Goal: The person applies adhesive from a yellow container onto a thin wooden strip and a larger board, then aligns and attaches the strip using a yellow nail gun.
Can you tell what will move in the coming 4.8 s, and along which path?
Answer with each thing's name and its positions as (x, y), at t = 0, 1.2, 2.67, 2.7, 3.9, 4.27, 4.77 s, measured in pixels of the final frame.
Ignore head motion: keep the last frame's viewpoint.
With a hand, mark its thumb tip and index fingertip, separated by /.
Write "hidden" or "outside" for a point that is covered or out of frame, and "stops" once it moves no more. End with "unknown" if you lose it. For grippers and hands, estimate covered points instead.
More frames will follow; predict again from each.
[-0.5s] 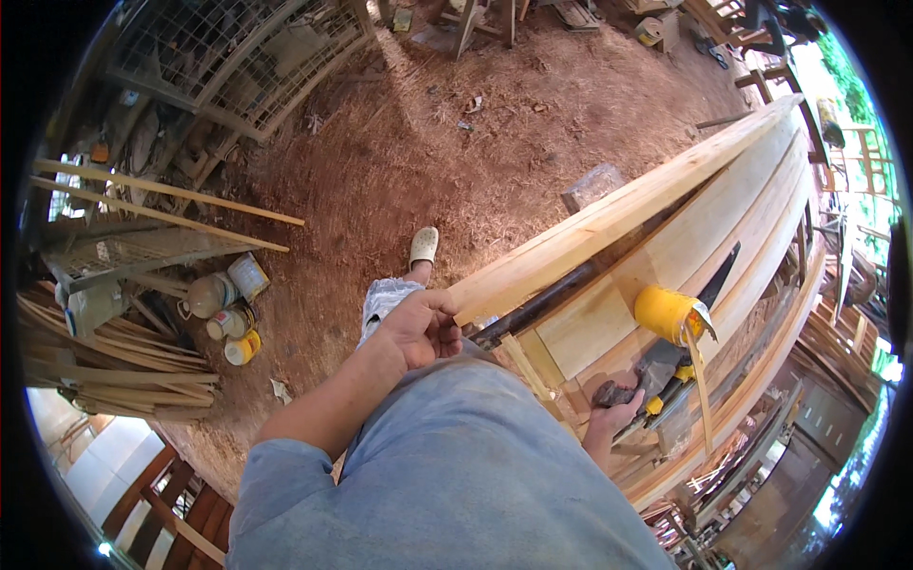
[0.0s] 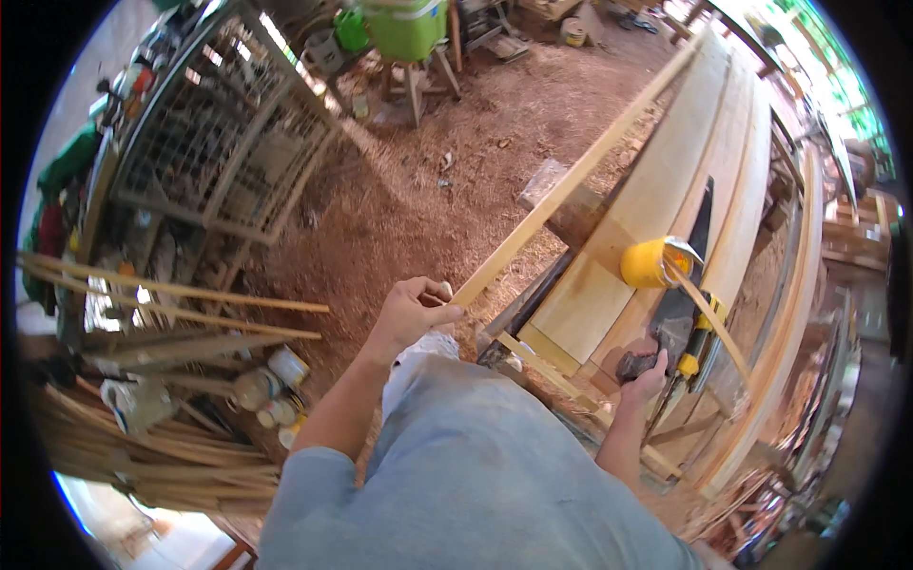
long wide pale wooden board: (606, 142) (605, 139) (585, 152) (573, 144) (554, 215) (503, 284) (462, 288)
left hand: (462, 308)/(450, 297) (454, 292)/(449, 284) (498, 244)/(472, 222) (486, 239)/(465, 223) (362, 413)/(368, 390) (310, 488)/(306, 474) (332, 431)/(324, 407)
right hand: (665, 347)/(653, 348) (593, 405)/(592, 401) (544, 386)/(532, 393) (542, 380)/(530, 384) (472, 290)/(450, 299) (500, 271)/(481, 283) (474, 255)/(453, 258)

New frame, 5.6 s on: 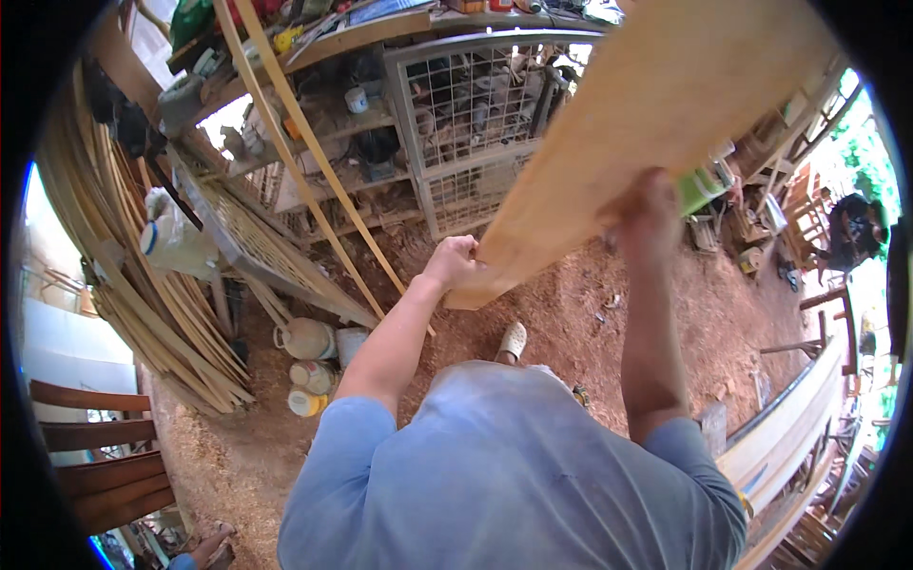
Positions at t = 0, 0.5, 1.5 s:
long wide pale wooden board: (656, 107) (436, 27) outside
left hand: (481, 263)/(482, 247) (428, 149)/(431, 143) (414, 120)/(422, 128)
right hand: (650, 170)/(639, 164) (485, 109)/(483, 100) (469, 96)/(469, 102)

